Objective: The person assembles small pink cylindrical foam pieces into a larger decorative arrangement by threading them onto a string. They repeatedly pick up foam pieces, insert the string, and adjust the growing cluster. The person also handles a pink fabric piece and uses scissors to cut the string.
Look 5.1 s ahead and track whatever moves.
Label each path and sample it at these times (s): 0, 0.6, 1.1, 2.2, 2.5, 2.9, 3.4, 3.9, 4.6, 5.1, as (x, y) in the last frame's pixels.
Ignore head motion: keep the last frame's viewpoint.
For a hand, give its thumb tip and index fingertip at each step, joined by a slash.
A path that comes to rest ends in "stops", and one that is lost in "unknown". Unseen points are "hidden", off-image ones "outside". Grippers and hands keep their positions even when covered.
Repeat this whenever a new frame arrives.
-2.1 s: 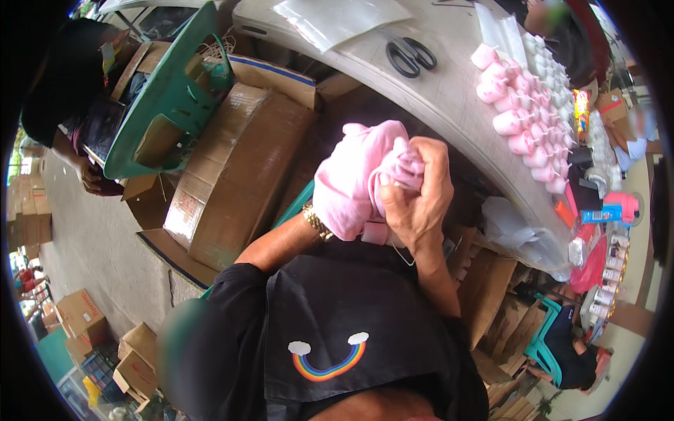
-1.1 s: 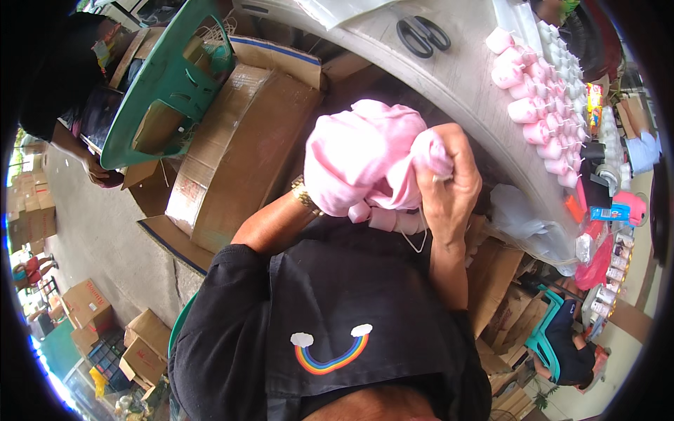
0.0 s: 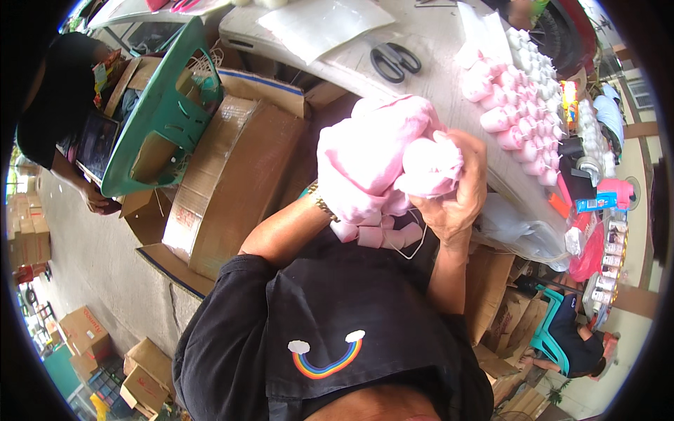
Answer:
pink cloth: (379, 156) (375, 178) (395, 190) (371, 171) stops
small pink cylinder: hidden hidden hidden (429, 226) (426, 199) (429, 187) (421, 191) (411, 192) (410, 190) (411, 184)
orange utility knife: (559, 205) (559, 205) (559, 205) (559, 205) (559, 205) (550, 216) (470, 239) (468, 227) (463, 227) (434, 198)
left hand: (428, 160)/(422, 140) (385, 180)/(397, 166) (389, 183)/(402, 164) (429, 223)/(449, 213) (419, 226)/(446, 148) (431, 218)/(445, 168) (425, 208)/(436, 180) (411, 200)/(425, 186) (410, 194)/(424, 181) (425, 183)/(426, 172)
right hand: (398, 181)/(443, 133) (406, 181)/(416, 163) (418, 184)/(426, 165) (460, 187)/(462, 169) (559, 214)/(571, 191) (549, 223)/(557, 210) (457, 241)/(465, 212) (437, 226)/(438, 195) (431, 222)/(436, 192) (433, 207)/(437, 183)

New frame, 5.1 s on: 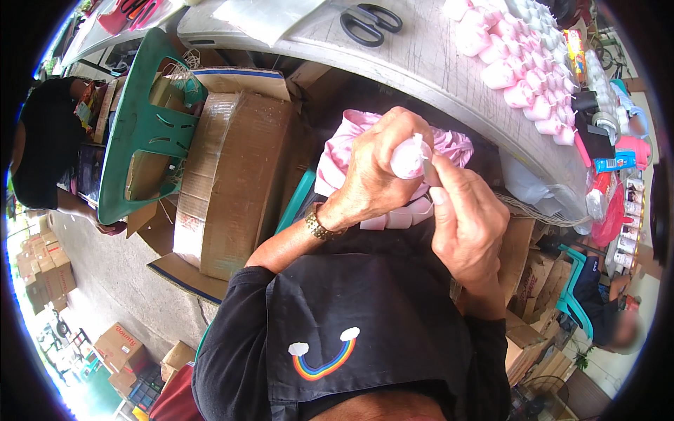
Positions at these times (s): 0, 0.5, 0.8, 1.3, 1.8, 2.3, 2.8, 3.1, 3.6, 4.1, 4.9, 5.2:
small pink cylinder: (410, 159) (414, 153) (413, 149) (413, 136) (413, 135) (409, 145) (409, 151) (411, 151) (410, 140) (404, 143) (392, 148) (387, 124)
orange utility knife: (434, 177) (464, 206) (463, 206) (461, 198) (435, 196) (435, 205) (432, 218) (432, 216) (460, 140) (475, 82) (434, 50) (434, 50)
left hand: (426, 155)/(425, 144) (421, 160)/(422, 137) (427, 155)/(419, 133) (431, 142)/(416, 117) (416, 137)/(416, 114) (411, 140)/(419, 121) (410, 145)/(419, 123) (421, 154)/(424, 131) (423, 152)/(417, 133) (417, 148)/(409, 172) (392, 142)/(424, 126) (353, 92)/(406, 102)
right hand: (436, 184)/(438, 156) (433, 195)/(433, 161) (430, 190)/(434, 158) (424, 172)/(435, 145) (446, 165)/(422, 154) (436, 171)/(423, 178) (430, 170)/(418, 189) (433, 166)/(417, 192) (421, 180)/(436, 179) (386, 39)/(390, 20) (490, 124)/(476, 122) (432, 150)/(442, 147)

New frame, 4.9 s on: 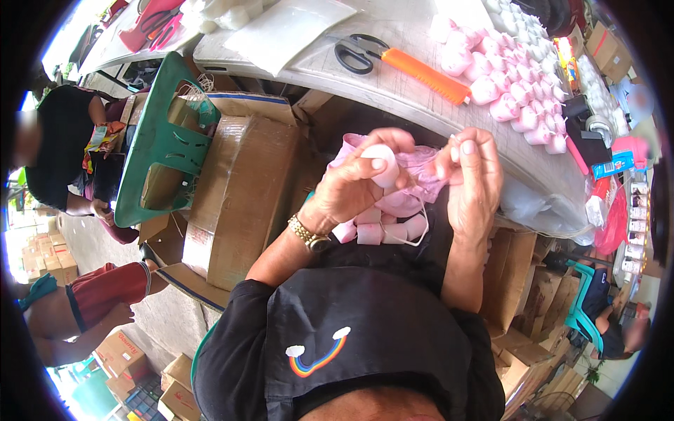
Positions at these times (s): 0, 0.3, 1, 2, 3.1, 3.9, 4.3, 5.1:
small pink cylinder: (380, 165) (377, 144) (373, 138) (379, 138) (383, 143) (384, 142) (387, 144) (390, 148)
left hand: (378, 159)/(411, 144) (346, 116)/(392, 123) (340, 118)/(383, 110) (346, 121)/(377, 108) (361, 136)/(385, 108) (366, 134)/(382, 107) (367, 137)/(391, 110) (385, 150)/(397, 118)
right hand: (469, 137)/(457, 136) (416, 165)/(424, 162) (388, 154)/(393, 150) (392, 160)/(402, 147) (411, 169)/(414, 169) (405, 163)/(411, 156) (405, 164)/(406, 160) (405, 167)/(406, 169)

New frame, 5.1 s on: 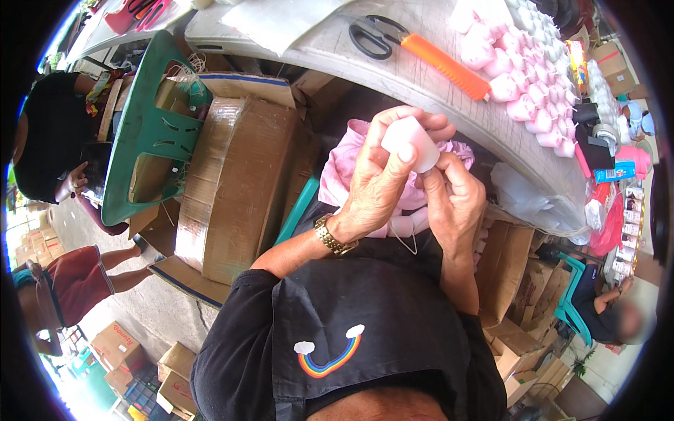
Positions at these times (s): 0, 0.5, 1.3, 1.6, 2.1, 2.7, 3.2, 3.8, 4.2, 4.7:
small pink cylinder: (411, 145) (406, 169) (371, 157) (357, 152) (359, 152) hidden hidden hidden hidden hidden
orange utility knife: (441, 64) (441, 64) (430, 53) (438, 49) (449, 44) stops
black-handled scissors: (374, 35) (374, 35) (374, 35) (374, 35) (371, 34) (449, 103) (509, 233) (517, 238) (518, 234) (516, 245)
left hand: (409, 149)/(418, 112) (432, 167)/(444, 157) (400, 146)/(406, 156) (383, 137)/(393, 146) (387, 139)/(396, 147) (398, 148)/(406, 149) (524, 207)/(519, 211) (533, 211)/(529, 207) (537, 209)/(532, 204) (497, 219)/(493, 220)
right hand: (421, 163)/(421, 165) (438, 155)/(438, 148) (426, 74)/(425, 58) (440, 58)/(446, 33) (388, 28)/(392, 18) (452, 121)/(453, 92) (503, 239)/(507, 225) (511, 237)/(516, 235) (514, 232)/(518, 227) (501, 248)/(520, 240)

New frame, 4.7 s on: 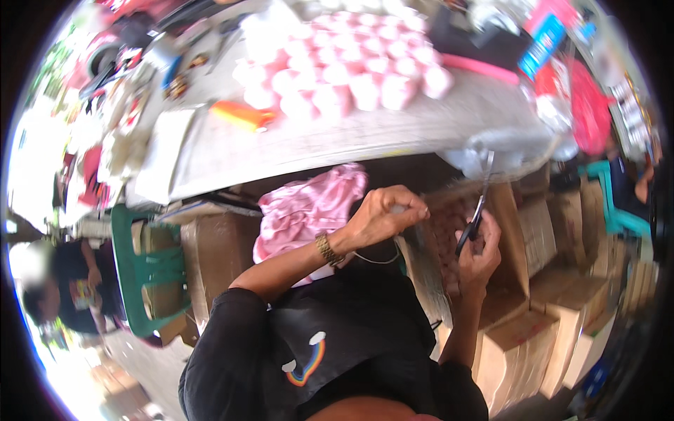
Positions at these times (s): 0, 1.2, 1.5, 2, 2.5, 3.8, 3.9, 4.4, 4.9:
small pink cylinder: hidden (265, 231) (257, 224) (232, 229) (273, 239) (253, 231) (249, 236) (228, 224) (246, 234)
black-handled scissors: (475, 219) (285, 139) stops
thin metal rod: (215, 57) (215, 57) (233, 40) (224, 90) (220, 194) (257, 245) (244, 227) (204, 167) (181, 121)
left hand: (421, 211)/(422, 213) (275, 217)/(285, 215) (264, 208)/(274, 207) (222, 204)/(236, 200) (290, 240)/(297, 241) (233, 207)/(240, 209) (226, 212)/(236, 214) (205, 207)/(214, 207) (229, 209)/(236, 212)
right hand: (460, 231)/(479, 210) (242, 48)/(237, 47) (229, 62)/(232, 63) (220, 94)/(215, 87) (274, 187)/(274, 176) (294, 244)/(283, 232) (283, 249)/(278, 235) (308, 213)/(297, 207) (205, 89)/(199, 90)

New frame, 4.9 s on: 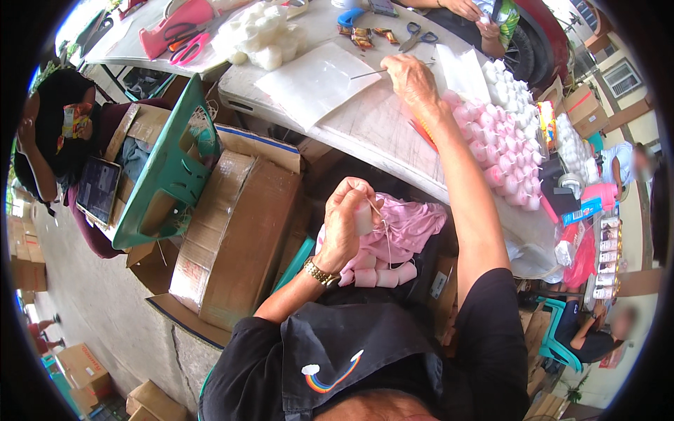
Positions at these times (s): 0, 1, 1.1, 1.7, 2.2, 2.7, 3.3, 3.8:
small pink cylinder: (363, 218) (394, 204) (395, 204) (394, 204) (394, 203) (396, 206) (400, 219) (404, 229)
thin metal rod: (368, 74) hidden hidden hidden hidden (396, 91) stops
left hand: (362, 186)/(367, 193) (371, 180)/(396, 175) (374, 180)/(397, 176) (384, 193)/(395, 179) (389, 194)/(393, 175) (398, 200)/(393, 170) (405, 218)/(398, 173) (415, 234)/(403, 177)
right hand: (392, 67)/(383, 62) (417, 219)/(422, 216) (417, 217)/(423, 217) (410, 216)/(412, 212) (408, 224)/(409, 214) (409, 228)/(416, 222) (417, 232)/(421, 231) (418, 243)/(420, 235)

